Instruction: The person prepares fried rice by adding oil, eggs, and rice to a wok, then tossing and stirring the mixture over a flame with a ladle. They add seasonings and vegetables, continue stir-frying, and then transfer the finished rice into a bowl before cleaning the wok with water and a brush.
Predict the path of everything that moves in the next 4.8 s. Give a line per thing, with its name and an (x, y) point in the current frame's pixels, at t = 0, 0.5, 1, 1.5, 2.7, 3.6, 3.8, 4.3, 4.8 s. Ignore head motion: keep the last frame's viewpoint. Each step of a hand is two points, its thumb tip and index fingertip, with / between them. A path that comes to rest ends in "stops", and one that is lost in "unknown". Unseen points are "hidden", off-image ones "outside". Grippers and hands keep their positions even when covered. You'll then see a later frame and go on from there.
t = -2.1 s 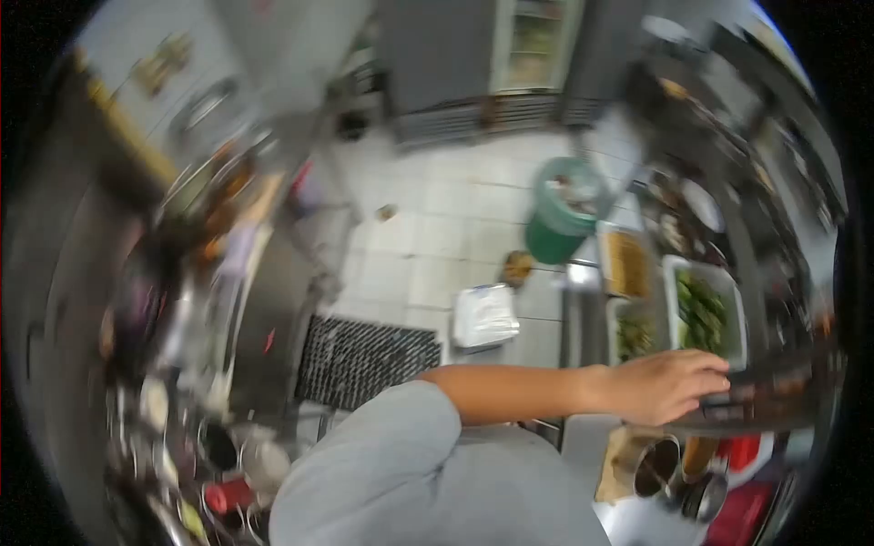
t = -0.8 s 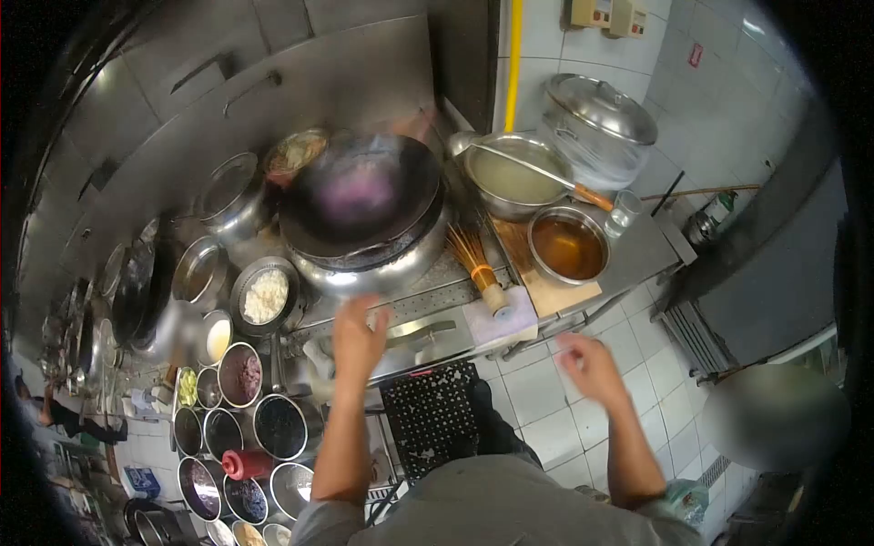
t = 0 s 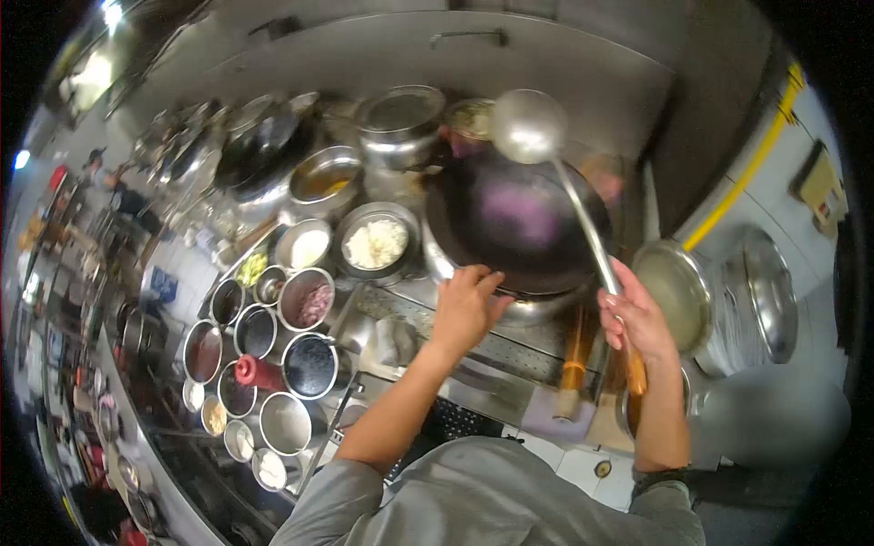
long steel ladle with wooden handle: (576, 205) (362, 188) (361, 194) (507, 216) (397, 174) (161, 313) (149, 346) (139, 387) (136, 487)
left hand: (506, 300)/(498, 281) (350, 357)/(342, 342) (326, 364)/(326, 356) (339, 363)/(340, 359) (328, 477)/(322, 470) outside outside outside outside
right hand: (606, 298)/(606, 263) (346, 218)/(351, 197) (336, 208)/(337, 207) (489, 249)/(496, 232) (369, 232)/(370, 237) (162, 428)/(159, 435) (153, 436)/(156, 445) (142, 428)/(144, 435) (124, 486)/(127, 488)

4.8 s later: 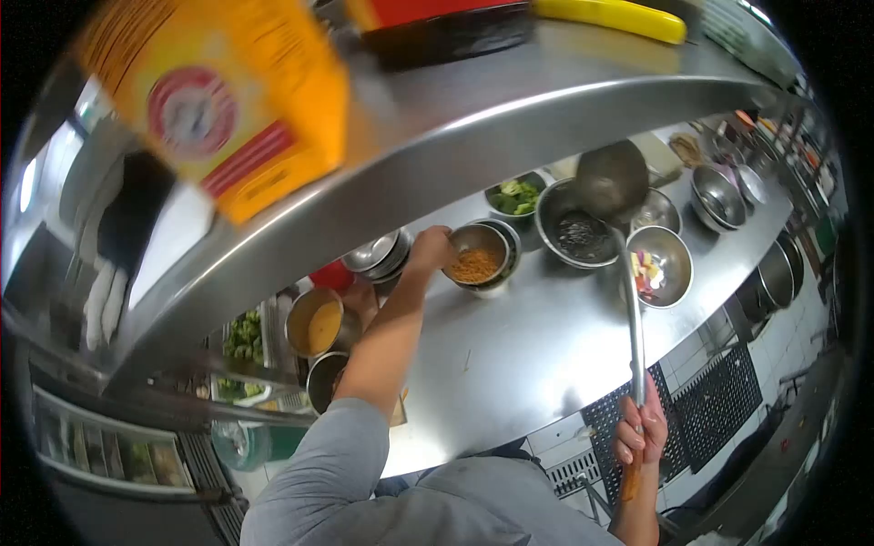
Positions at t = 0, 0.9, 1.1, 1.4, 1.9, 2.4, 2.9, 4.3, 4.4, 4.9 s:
long steel ladle with wooden handle: (630, 280) (318, 344) (320, 345) (292, 353) (290, 358) (259, 396) (233, 414) hidden hidden hidden
small steel bowl for orange bits: (475, 255) (417, 408) (420, 432) (382, 449) (335, 456) (282, 458) (274, 447) hidden hidden hidden
left hand: (450, 250)/(453, 240) (415, 395)/(412, 392) (418, 425)/(410, 430) (386, 450)/(379, 457) (340, 468)/(336, 475) (301, 463)/(299, 467) (298, 447)/(296, 449) unknown
right hand: (647, 409)/(641, 368) (357, 373)/(345, 342) (345, 364)/(347, 337) (314, 351)/(316, 354) (322, 357)/(327, 364) (289, 410)/(291, 423) (248, 421)/(248, 426) unknown

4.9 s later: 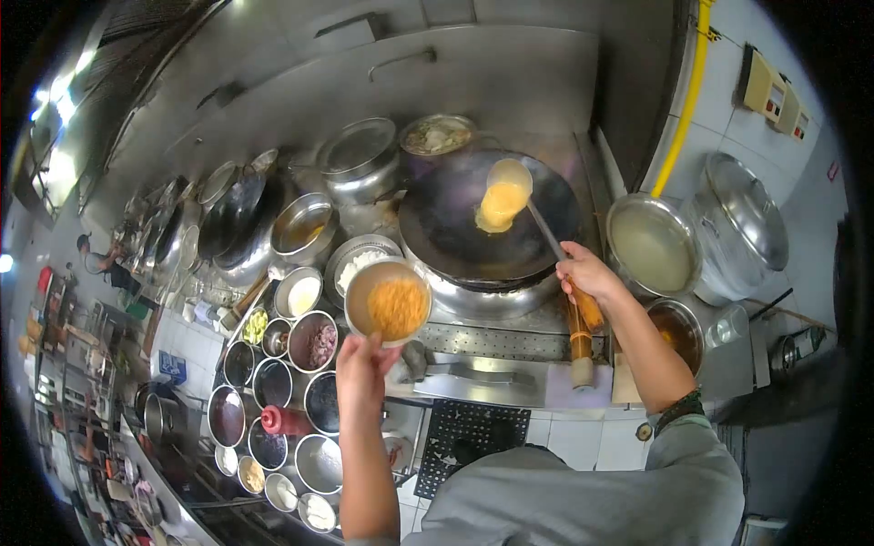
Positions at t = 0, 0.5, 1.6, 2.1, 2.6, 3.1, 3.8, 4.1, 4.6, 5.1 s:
long steel ladle with wooden handle: (541, 225) (503, 236) (520, 241) (554, 235) (583, 226) (561, 235) hidden hidden hidden hidden
small steel bowl for orange bits: (388, 303) (382, 411) (366, 392) (368, 315) (428, 198) (407, 207) outside outside outside outside
left hand: (374, 335)/(371, 342) (350, 450)/(346, 452) (344, 426)/(339, 428) (370, 341)/(367, 339) (427, 202)/(426, 199) (409, 227)/(412, 228) outside outside unknown
right hand: (558, 269)/(559, 247) (527, 285)/(525, 262) (551, 297)/(543, 277) (598, 295)/(588, 271) (645, 295)/(633, 259) (613, 287)/(600, 253) outside/(318, 539) outside outside unknown

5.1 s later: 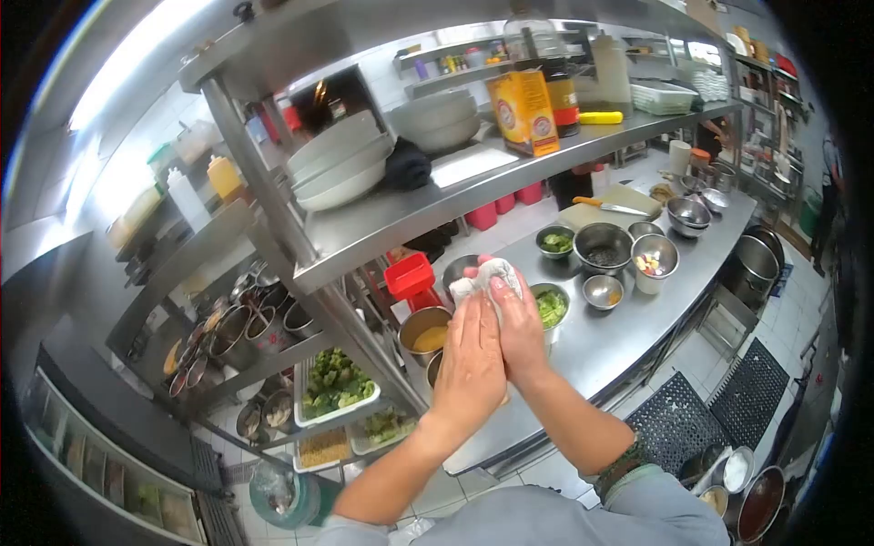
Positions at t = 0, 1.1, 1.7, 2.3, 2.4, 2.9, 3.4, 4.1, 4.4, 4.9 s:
left hand: (484, 337)/(488, 304) (456, 502)/(467, 488) outside unknown
right hand: (501, 288)/(486, 269) (281, 316)/(291, 252) outside unknown

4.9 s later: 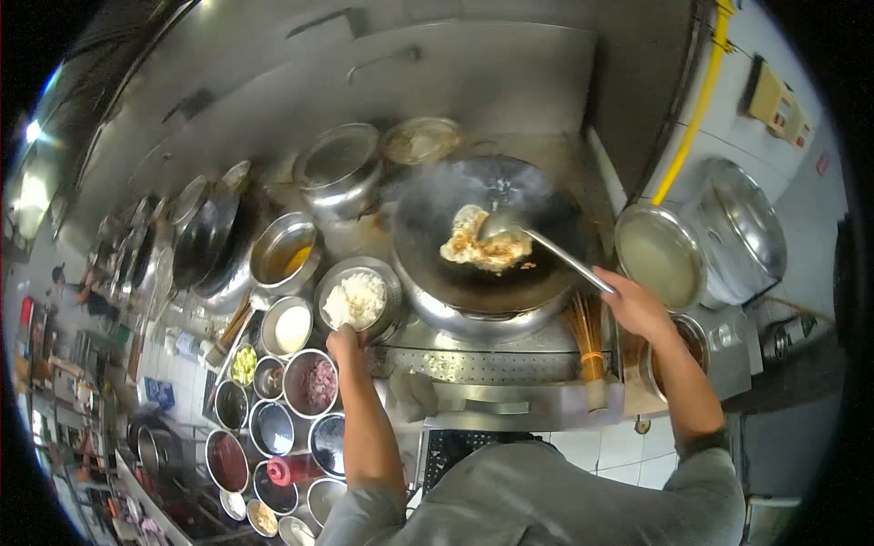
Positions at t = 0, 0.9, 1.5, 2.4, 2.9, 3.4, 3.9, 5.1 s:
long steel ladle with wooden handle: (550, 246) (627, 266) (589, 243) (588, 243) (561, 258) hidden hidden (532, 241)
steel bowl for rice: (355, 300) (495, 227) (467, 227) (470, 200) (358, 221) outside outside hidden
left hand: (348, 326)/(351, 325) (482, 229)/(483, 219) (454, 231)/(454, 229) (455, 211)/(449, 205) (357, 282)/(358, 286) outside outside outside
right hand: (609, 295)/(599, 269) (683, 334)/(677, 302) (653, 304)/(646, 275) (642, 301)/(634, 272) (608, 271)/(578, 277) (573, 352)/(581, 317) (536, 370)/(543, 336) (557, 53)/(574, 92)

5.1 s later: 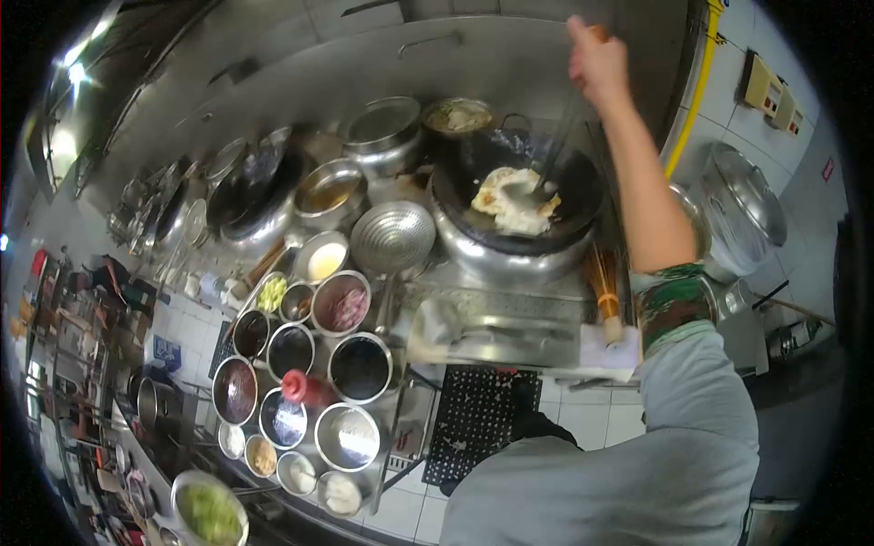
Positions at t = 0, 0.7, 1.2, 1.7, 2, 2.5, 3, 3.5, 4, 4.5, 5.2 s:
long steel ladle with wooden handle: (557, 143) (557, 102) (565, 119) (590, 105) (579, 101) (567, 120) (563, 116) (543, 91) (572, 93) (594, 50) (539, 156)
steel bowl for chopped greens: (209, 512) (399, 235) (399, 235) (399, 235) (399, 235) (399, 235) (399, 235) (396, 240) (392, 225) (475, 138) (244, 535)
left hand: outside/(223, 538) (460, 230)/(444, 226) (549, 236)/(537, 237) (529, 235)/(518, 234) (535, 233)/(527, 223) (535, 276)/(526, 274) (535, 233)/(528, 221) (387, 255)/(375, 257) (378, 242)/(379, 248) (471, 157)/(464, 150) (263, 542)/(264, 542)
right hand: (569, 19)/(581, 44) (540, 21)/(553, 34) (558, 21)/(567, 33) outside/(635, 22) (580, 12)/(592, 26) (576, 21)/(590, 37) (566, 40)/(582, 59) (528, 21)/(542, 37) (567, 13)/(582, 28) outside (566, 73)/(572, 86)

